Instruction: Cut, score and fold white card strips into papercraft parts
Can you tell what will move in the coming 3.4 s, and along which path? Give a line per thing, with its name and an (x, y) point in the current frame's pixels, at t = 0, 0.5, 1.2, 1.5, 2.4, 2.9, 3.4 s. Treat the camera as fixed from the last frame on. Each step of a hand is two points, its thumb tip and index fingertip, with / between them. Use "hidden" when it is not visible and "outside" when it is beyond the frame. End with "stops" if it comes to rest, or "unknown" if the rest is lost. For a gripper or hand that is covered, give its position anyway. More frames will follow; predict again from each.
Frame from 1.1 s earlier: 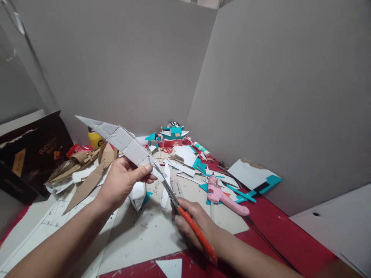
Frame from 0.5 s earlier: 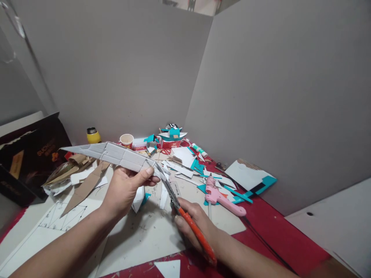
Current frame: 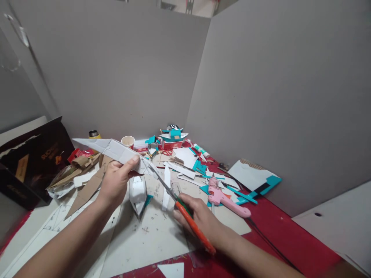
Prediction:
long pointed white card strip: (113, 150) (95, 146) (171, 208) (175, 213) (167, 226) (149, 171) (149, 168)
orange and green handled scissors: (181, 207) (184, 196) (198, 177) stops
left hand: (140, 157)/(142, 160) (117, 149)/(116, 147) (180, 198)/(175, 222) (185, 206)/(188, 215) (180, 201)/(171, 216) (170, 187)/(172, 190) (162, 180)/(161, 183)
right hand: (173, 211)/(184, 215) (182, 193)/(190, 198) (187, 184)/(183, 188) (185, 187)/(186, 199) (177, 195)/(182, 197) (176, 181)/(180, 181) (173, 194)/(179, 198)

